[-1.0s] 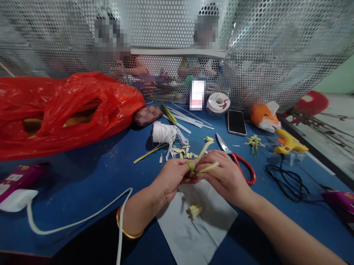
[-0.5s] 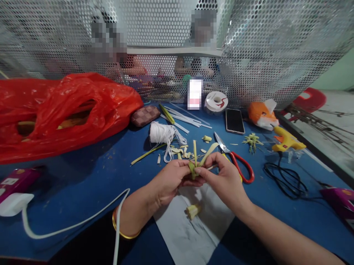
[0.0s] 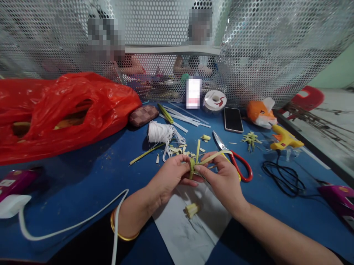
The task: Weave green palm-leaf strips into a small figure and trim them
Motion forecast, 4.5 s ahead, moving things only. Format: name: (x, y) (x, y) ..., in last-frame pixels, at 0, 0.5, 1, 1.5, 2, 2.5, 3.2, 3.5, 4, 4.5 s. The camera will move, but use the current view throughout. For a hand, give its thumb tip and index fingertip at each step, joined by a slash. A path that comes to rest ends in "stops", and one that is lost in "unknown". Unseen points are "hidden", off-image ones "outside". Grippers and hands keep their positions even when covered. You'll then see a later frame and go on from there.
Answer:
woven green palm-leaf strips: (192, 165) (193, 163) (194, 160) (195, 159) (195, 159) (195, 160) (196, 162) (192, 156) (195, 161) (194, 156)
left hand: (197, 163)/(197, 163) (195, 164)/(194, 163) (200, 167)/(192, 161) (199, 163)/(193, 159) (199, 164)/(192, 158) (199, 165)/(192, 161) (198, 169)/(194, 164) (195, 162)/(191, 158) (197, 167)/(193, 163) (197, 163)/(195, 159)
right hand: (197, 164)/(202, 166) (199, 165)/(197, 166) (199, 163)/(198, 164) (204, 157)/(201, 162) (205, 162)/(211, 175) (205, 163)/(211, 178) (204, 165)/(205, 169) (206, 160)/(205, 159) (203, 164)/(202, 168) (209, 158)/(207, 158)

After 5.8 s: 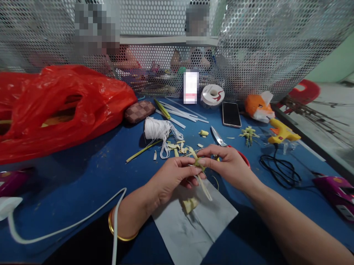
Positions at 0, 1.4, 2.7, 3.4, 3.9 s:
woven green palm-leaf strips: (198, 163) (200, 173) (191, 150) (188, 149) (189, 152)
left hand: (204, 170)/(205, 171) (208, 166)/(208, 178) (200, 155)/(200, 148) (193, 149)/(193, 143) (199, 156)/(195, 149)
right hand: (197, 160)/(196, 159) (202, 150)/(200, 155) (187, 166)/(191, 178) (182, 180)/(194, 193) (199, 154)/(201, 167)

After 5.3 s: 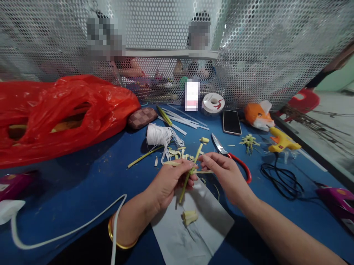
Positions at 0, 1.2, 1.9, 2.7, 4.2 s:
woven green palm-leaf strips: (192, 170) (200, 176) (206, 193) (188, 156) (190, 159)
left hand: (195, 163)/(195, 168) (204, 169)/(202, 180) (213, 183)/(217, 199) (189, 153)/(192, 151) (190, 158)/(195, 154)
right hand: (201, 157)/(202, 166) (201, 160)/(204, 169) (196, 171)/(200, 173) (204, 156)/(205, 162) (199, 162)/(200, 166)

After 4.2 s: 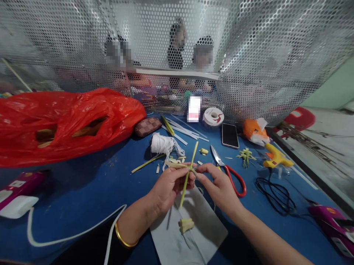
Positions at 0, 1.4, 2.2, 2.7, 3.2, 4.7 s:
woven green palm-leaf strips: (191, 169) (194, 183) (199, 197) (199, 198) (200, 193) (194, 182)
left hand: (191, 167)/(195, 165) (200, 178)/(200, 188) (206, 191)/(207, 203) (205, 192)/(204, 205) (205, 186)/(204, 200) (200, 178)/(199, 186)
right hand: (198, 172)/(199, 175) (200, 168)/(198, 175) (196, 175)/(196, 182) (192, 180)/(201, 186) (201, 171)/(200, 175) (198, 170)/(199, 176)

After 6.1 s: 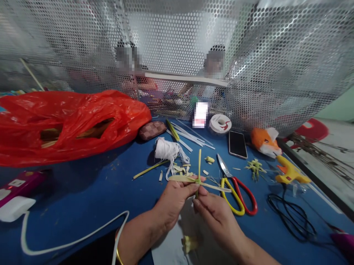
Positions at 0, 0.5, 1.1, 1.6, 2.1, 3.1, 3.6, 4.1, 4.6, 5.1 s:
woven green palm-leaf strips: (199, 182) (198, 180) (197, 181) (198, 184) (204, 217) (197, 182) (200, 186) (199, 187) (197, 186) (201, 186)
left hand: (205, 184)/(205, 180) (203, 181)/(202, 176) (203, 185)/(201, 185) (201, 189)/(200, 191) (209, 211)/(202, 228) (199, 176)/(197, 179) (202, 180)/(204, 182) (201, 183)/(201, 185) (201, 183)/(203, 185) (204, 186)/(204, 186)
right hand: (195, 200)/(200, 219) (193, 197)/(198, 216) (197, 188)/(202, 200) (202, 192)/(204, 205) (199, 196)/(204, 203) (216, 177)/(215, 181) (202, 188)/(201, 194) (203, 185)/(204, 195) (205, 186)/(199, 189) (209, 186)/(200, 190)

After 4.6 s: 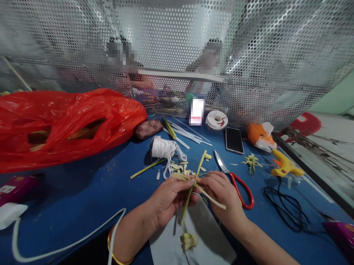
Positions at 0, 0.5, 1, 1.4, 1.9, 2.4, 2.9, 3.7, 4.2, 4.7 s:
woven green palm-leaf strips: (195, 183) (199, 183) (197, 184) (196, 183) (203, 200) (202, 195) (192, 171) (193, 179) (191, 174) (198, 180)
left hand: (198, 180)/(200, 182) (201, 183)/(201, 183) (199, 180)/(199, 181) (197, 175)/(200, 183) (211, 200)/(208, 206) (207, 194)/(205, 197) (196, 176)/(195, 171) (198, 182)/(197, 176) (195, 176)/(196, 172) (201, 181)/(199, 184)
right hand: (203, 183)/(196, 186) (206, 183)/(197, 187) (202, 184)/(196, 187) (203, 180)/(197, 181) (204, 182)/(204, 188) (220, 169)/(216, 172) (198, 193)/(194, 201) (191, 200)/(202, 216) (199, 179)/(199, 192) (201, 185)/(209, 201)

